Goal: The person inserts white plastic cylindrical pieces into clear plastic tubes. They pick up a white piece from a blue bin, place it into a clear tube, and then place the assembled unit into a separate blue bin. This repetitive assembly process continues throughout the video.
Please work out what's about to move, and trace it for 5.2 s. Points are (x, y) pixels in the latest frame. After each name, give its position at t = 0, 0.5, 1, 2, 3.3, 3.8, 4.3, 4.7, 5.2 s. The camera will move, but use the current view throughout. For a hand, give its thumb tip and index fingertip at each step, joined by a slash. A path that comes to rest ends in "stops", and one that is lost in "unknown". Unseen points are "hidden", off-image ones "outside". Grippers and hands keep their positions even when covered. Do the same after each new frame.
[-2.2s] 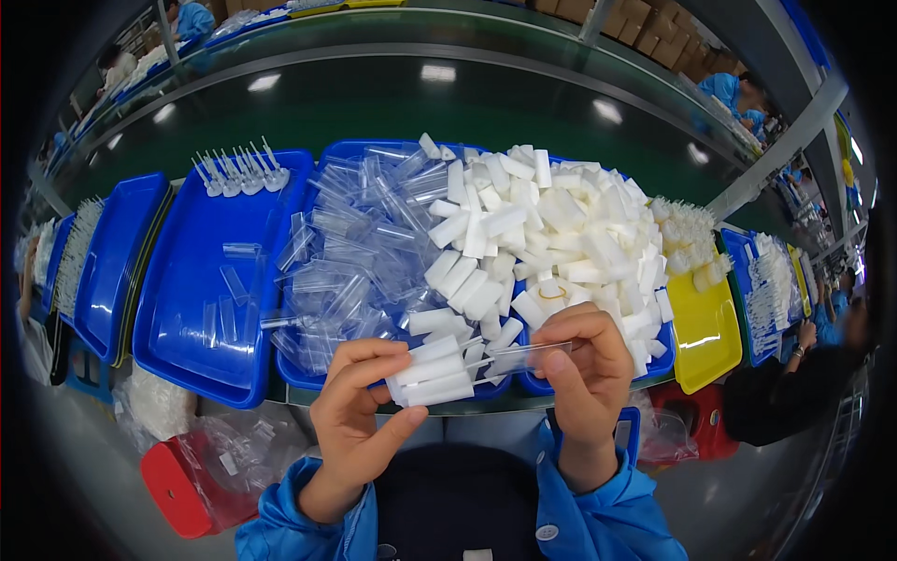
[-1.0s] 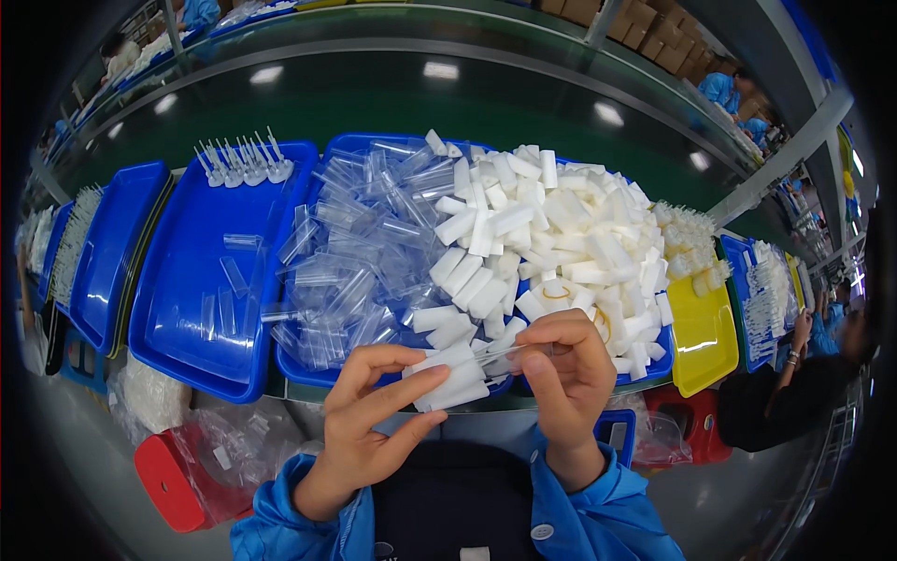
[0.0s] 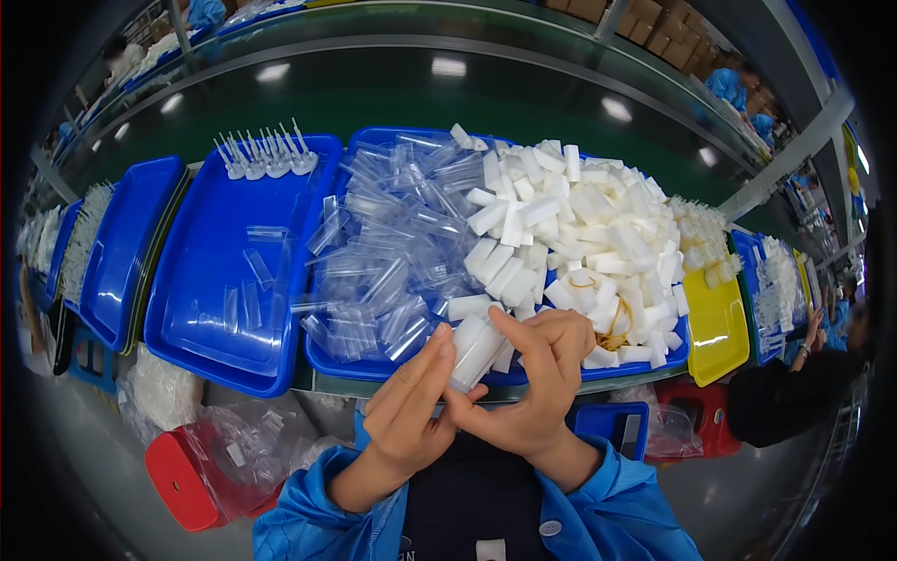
white multi-prong plastic assembly: (474, 352) (302, 327) (323, 331) (454, 357) (466, 363) (475, 364) (480, 367) (481, 354) (329, 327)
clear plastic tube: hidden hidden hidden (552, 328) (543, 346) (542, 348) (532, 346) (521, 319) hidden
left hand: (479, 380)/(450, 340) (296, 368)/(254, 314) (315, 367)/(289, 310) (450, 396)/(436, 341) (461, 397)/(453, 349) (470, 402)/(472, 354) (473, 403)/(482, 361) (484, 386)/(476, 346) (353, 366)/(298, 315)
right hand: (456, 381)/(501, 313) (472, 330)/(471, 284) (445, 289)/(427, 256) (567, 350)/(557, 294) (556, 357)/(568, 320) (555, 360)/(568, 327) (539, 353)/(548, 314) (463, 380)/(528, 301) (468, 354)/(471, 304)

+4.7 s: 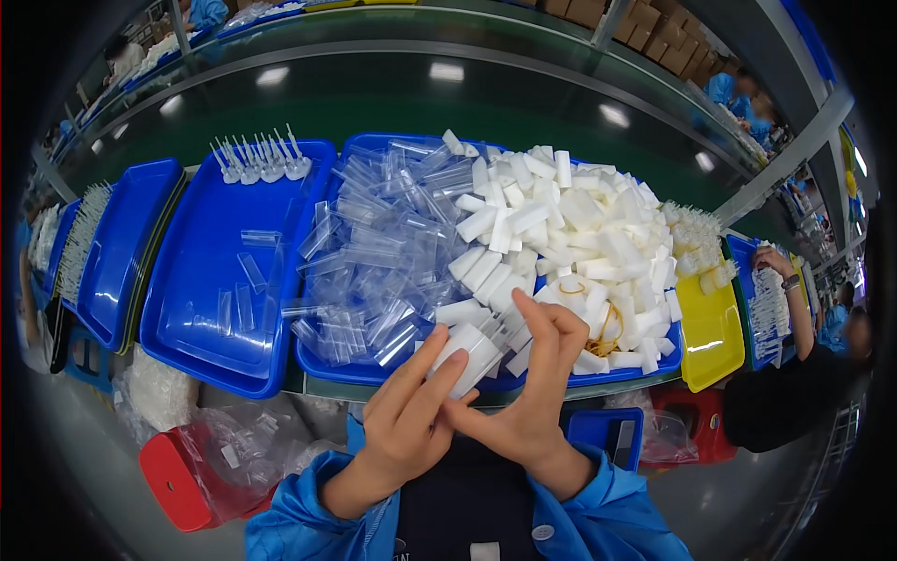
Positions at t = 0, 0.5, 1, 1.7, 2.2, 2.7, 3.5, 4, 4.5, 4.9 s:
white multi-prong plastic assembly: (467, 359) (318, 331) (312, 330) (361, 340) (445, 363) (467, 370) stops
clear plastic tube: hidden hidden hidden (441, 305) (558, 348) (564, 349) (544, 364) (542, 359) (537, 359) (533, 359)
left hand: (471, 392)/(461, 352) (341, 370)/(288, 319) (299, 366)/(277, 311) (368, 377)/(329, 326) (442, 398)/(427, 349) (462, 406)/(453, 358) (466, 405)/(460, 354) (470, 406)/(485, 368) (466, 405)/(477, 364) (464, 407)/(474, 367)
right hand: (449, 385)/(513, 307) (454, 359)/(456, 310) (414, 320)/(397, 285) (445, 322)/(455, 289) (579, 339)/(566, 324) (583, 349)/(582, 328) (561, 367)/(568, 343) (556, 360)/(562, 337) (562, 357)/(560, 340) (552, 363)/(555, 339)

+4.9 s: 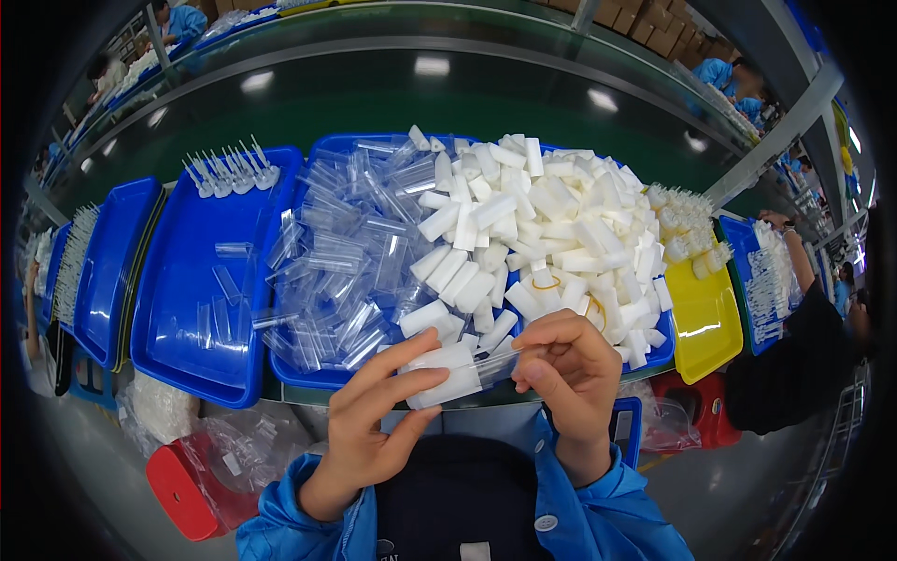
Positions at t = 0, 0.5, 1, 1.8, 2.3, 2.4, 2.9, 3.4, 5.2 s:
white multi-prong plastic assembly: (443, 374) (447, 375) (444, 358) (442, 359) (422, 357) (403, 353) (259, 334) (311, 349) (434, 367)
clear plastic tube: (503, 362) (502, 361) (479, 318) (467, 324) (427, 347) hidden hidden hidden hidden
clear plastic tube: hidden hidden hidden hidden hidden hidden hidden (458, 332) (485, 336)
left hand: (436, 411)/(442, 371) (438, 407)/(443, 369) (445, 389)/(432, 348) (446, 386)/(423, 343) (434, 387)/(400, 339) (410, 381)/(367, 334) (247, 371)/(228, 322) (308, 384)/(280, 325) (436, 399)/(427, 358)
right hand: (524, 365)/(526, 339) (515, 369)/(518, 335) (437, 395)/(495, 288) (424, 394)/(481, 301) (411, 387)/(438, 314) (394, 399)/(426, 308) (380, 332)/(356, 307) (445, 353)/(445, 316) (472, 365)/(500, 298)

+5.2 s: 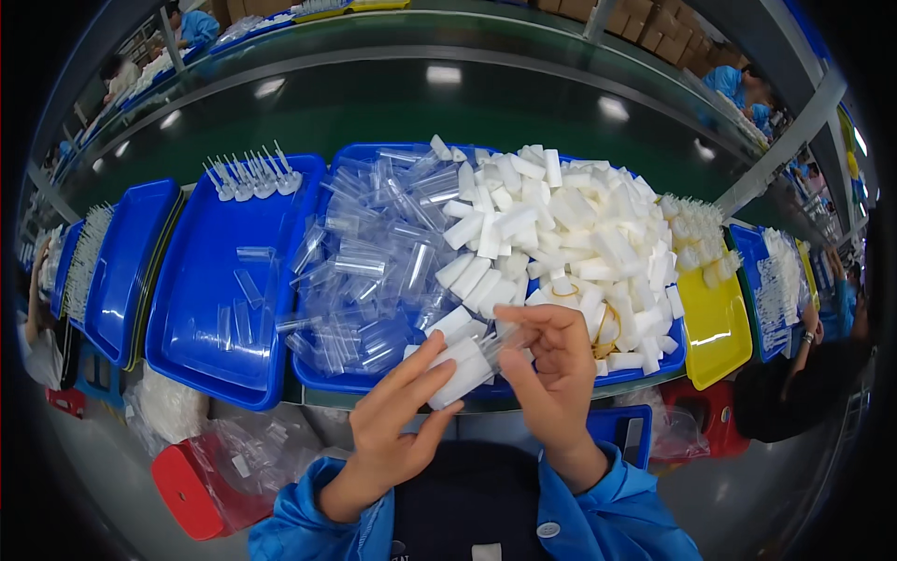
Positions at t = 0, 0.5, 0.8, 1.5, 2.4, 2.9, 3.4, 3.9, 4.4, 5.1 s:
white multi-prong plastic assembly: (457, 370) (449, 371) (445, 369) (279, 351) (429, 370) (447, 375) (450, 374) (457, 378) (482, 370) (470, 359)
clear plastic tube: (507, 341) (478, 336) (456, 351) hidden hidden hidden hidden hidden hidden hidden
clear plastic tube: hidden hidden hidden hidden (537, 339) (523, 359) (512, 360) (504, 358) (489, 364) hidden
left hand: (457, 403)/(452, 361) (452, 399)/(430, 360) (453, 400)/(428, 359) (286, 382)/(246, 336) (431, 406)/(411, 355) (446, 407)/(434, 360) (451, 406)/(450, 369) (450, 411)/(455, 386) (476, 396)/(452, 353) (470, 390)/(445, 336)
right hand: (494, 369)/(522, 305) (435, 400)/(495, 307) (424, 401)/(481, 321) (409, 368)/(393, 353) (546, 348)/(554, 318) (526, 369)/(529, 341) (517, 369)/(523, 343) (510, 370)/(517, 327) (461, 398)/(516, 335) (626, 324)/(628, 315)

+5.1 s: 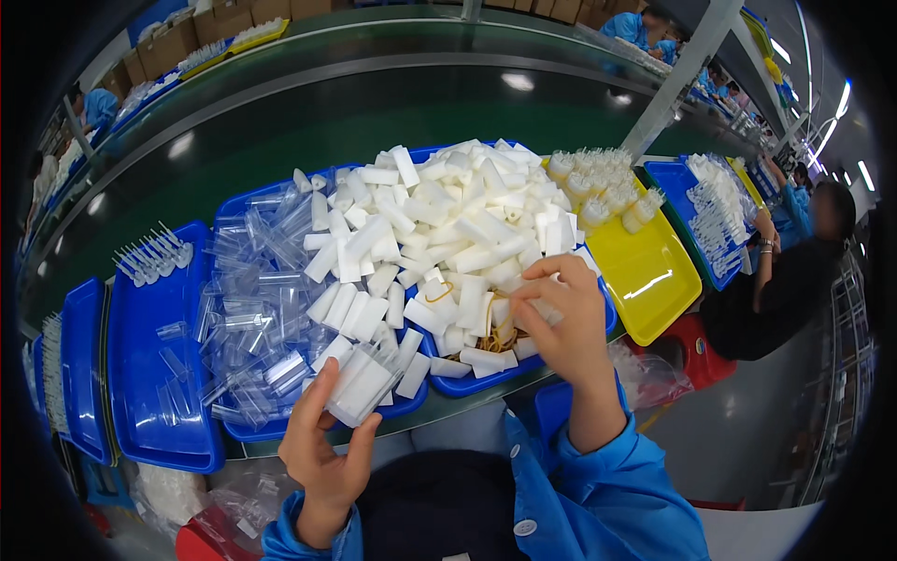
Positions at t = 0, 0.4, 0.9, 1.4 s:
white multi-prong plastic assembly: (360, 386) (365, 392) (388, 405) (344, 457)
yellow rubber band: hidden (532, 256) (383, 403) (367, 423)
left hand: (374, 415)/(325, 371) (375, 422)/(334, 375) (390, 437)/(360, 382) (302, 468)/(328, 397)
right hand: (528, 304)/(525, 296) (547, 236)/(554, 239) (411, 432)/(365, 364) (452, 445)/(414, 416)

